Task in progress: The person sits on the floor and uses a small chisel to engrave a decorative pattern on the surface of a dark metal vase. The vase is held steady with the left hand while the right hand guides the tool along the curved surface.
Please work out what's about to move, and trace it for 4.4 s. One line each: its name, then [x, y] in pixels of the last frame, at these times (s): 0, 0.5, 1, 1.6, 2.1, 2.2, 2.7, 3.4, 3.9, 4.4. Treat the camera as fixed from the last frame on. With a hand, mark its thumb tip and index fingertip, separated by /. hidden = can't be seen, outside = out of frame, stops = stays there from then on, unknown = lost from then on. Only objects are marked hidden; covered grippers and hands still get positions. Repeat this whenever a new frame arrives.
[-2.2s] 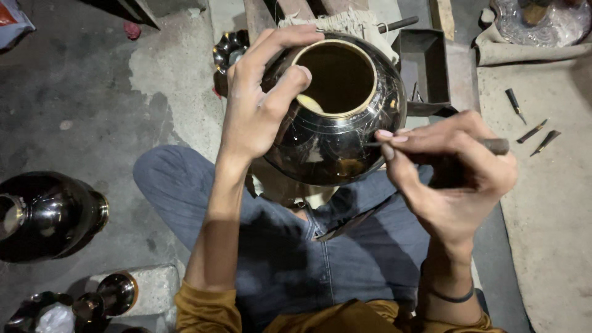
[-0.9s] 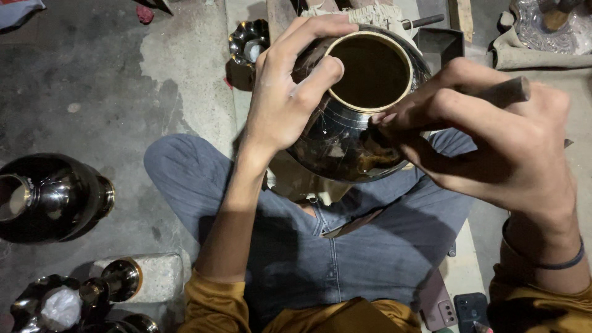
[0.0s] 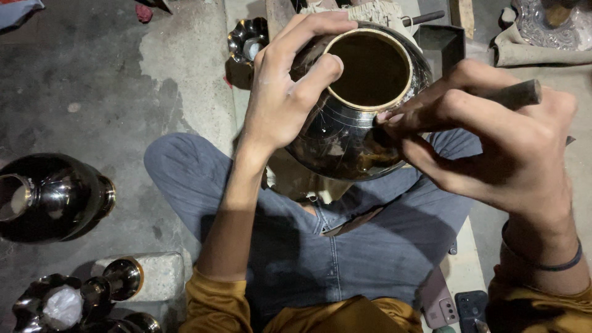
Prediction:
slim metal engraving chisel: [458, 105] [466, 113] [474, 129] [477, 148] [476, 157] [474, 159] [463, 168] [463, 127] [466, 109] [467, 109]
right hand: [406, 135]/[406, 112] [407, 136]/[432, 126] [412, 149]/[438, 144] [413, 158]/[439, 155] [412, 166]/[433, 159] [412, 160]/[433, 156] [415, 154]/[431, 161] [412, 135]/[423, 122] [405, 128]/[410, 104] [408, 128]/[411, 107]

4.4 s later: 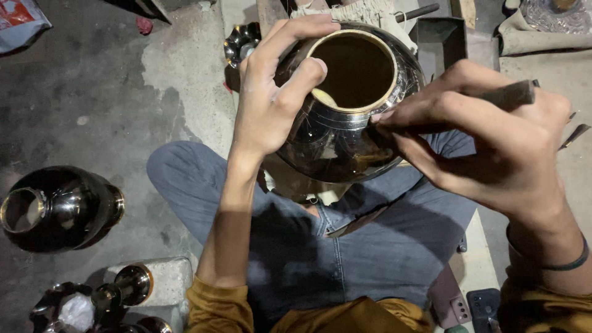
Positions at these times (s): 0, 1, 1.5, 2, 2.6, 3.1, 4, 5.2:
black metal vase with brass rim: [350, 102] [350, 102] [350, 103] [343, 102] stops
slim metal engraving chisel: [452, 107] [466, 124] [466, 134] [447, 168] [456, 144] [451, 143] [456, 137] [458, 139]
left hand: [316, 66]/[329, 35] [315, 67]/[330, 37] [315, 67]/[327, 39] [326, 39]/[363, 14] [314, 61]/[317, 21] [310, 53]/[327, 23] stops
right hand: [395, 129]/[395, 107] [401, 143]/[421, 133] [404, 149]/[421, 142] [419, 160]/[427, 158] [427, 135]/[433, 127] [415, 127]/[434, 112] [411, 120]/[421, 121] [411, 131]/[420, 127]

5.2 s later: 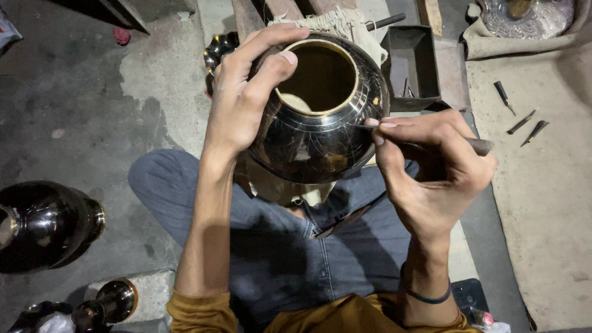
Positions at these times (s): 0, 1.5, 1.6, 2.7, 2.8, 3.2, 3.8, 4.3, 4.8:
slim metal engraving chisel: [423, 136] [421, 153] [420, 152] [420, 150] [421, 150] [419, 150] [421, 151] [389, 100] [391, 96]
right hand: [381, 130]/[388, 126] [382, 148]/[389, 147] [381, 147]/[393, 142] [379, 142]/[389, 140] [381, 143]/[390, 142] [377, 145]/[389, 143] [382, 154]/[391, 150] [360, 133]/[345, 108] [368, 137]/[364, 115]

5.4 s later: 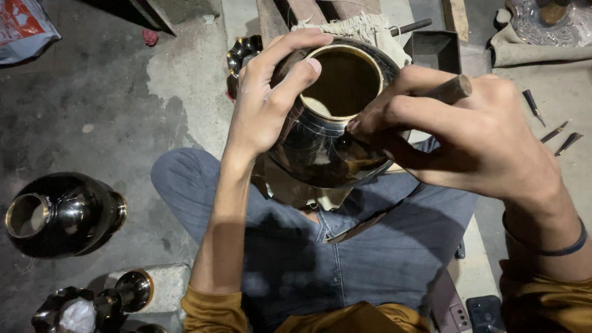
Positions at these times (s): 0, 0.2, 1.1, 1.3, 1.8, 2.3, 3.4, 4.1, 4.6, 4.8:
slim metal engraving chisel: [409, 109] [407, 110] [416, 110] [420, 111] [433, 119] [442, 137] [443, 162] [442, 168] [441, 148] [442, 147]
right hand: [394, 149]/[375, 121] [395, 154]/[374, 125] [386, 147]/[389, 118] [388, 149]/[392, 124] [394, 147]/[405, 128] [395, 153]/[409, 146] [395, 167]/[409, 166] [397, 169]/[408, 160] [397, 132]/[407, 126] [398, 133]/[407, 130]

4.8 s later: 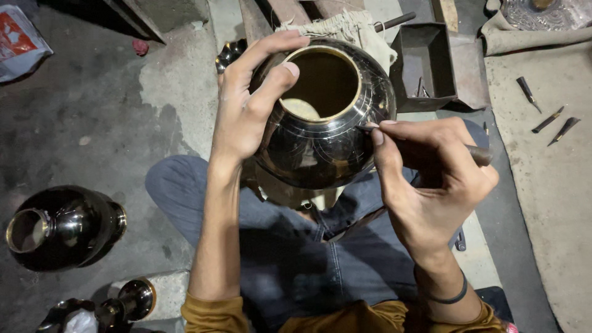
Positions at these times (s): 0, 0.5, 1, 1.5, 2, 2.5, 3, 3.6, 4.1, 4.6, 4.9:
slim metal engraving chisel: [424, 142] [425, 138] [424, 138] [424, 137] [423, 128] [414, 113] [413, 110] [418, 117] [426, 127] [468, 117] [439, 167]
left hand: [288, 73]/[303, 44] [289, 71]/[304, 43] [288, 70]/[304, 42] [290, 71]/[303, 44] [289, 71]/[302, 44] [290, 69]/[303, 42] [289, 70]/[302, 42] [289, 72]/[302, 44] [288, 72]/[301, 45] [289, 70]/[301, 41] [284, 76]/[289, 48]
right hand: [380, 130]/[388, 127] [382, 129]/[391, 127] [380, 134]/[390, 130] [380, 134]/[390, 129] [386, 135]/[388, 126] [370, 134]/[369, 120] [370, 136]/[373, 123] [373, 138]/[380, 127] [381, 142]/[385, 133] [432, 113]/[435, 110] [418, 157]/[421, 156]

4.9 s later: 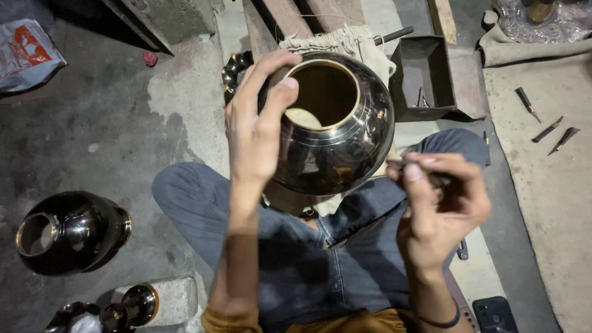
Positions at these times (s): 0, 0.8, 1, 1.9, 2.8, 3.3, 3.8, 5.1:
slim metal engraving chisel: [437, 176] [426, 165] [428, 161] [422, 161] [434, 113] [434, 110] [434, 114] [428, 150]
left hand: [287, 88]/[293, 62] [296, 80]/[310, 55] [259, 63]/[286, 45] [304, 68]/[324, 52] stops
right hand: [417, 165]/[420, 165] [400, 161]/[406, 157] [410, 156]/[413, 150] [390, 142]/[406, 136] [399, 117]/[407, 104] [398, 116]/[405, 115] [401, 115]/[408, 111] [387, 138]/[396, 141]

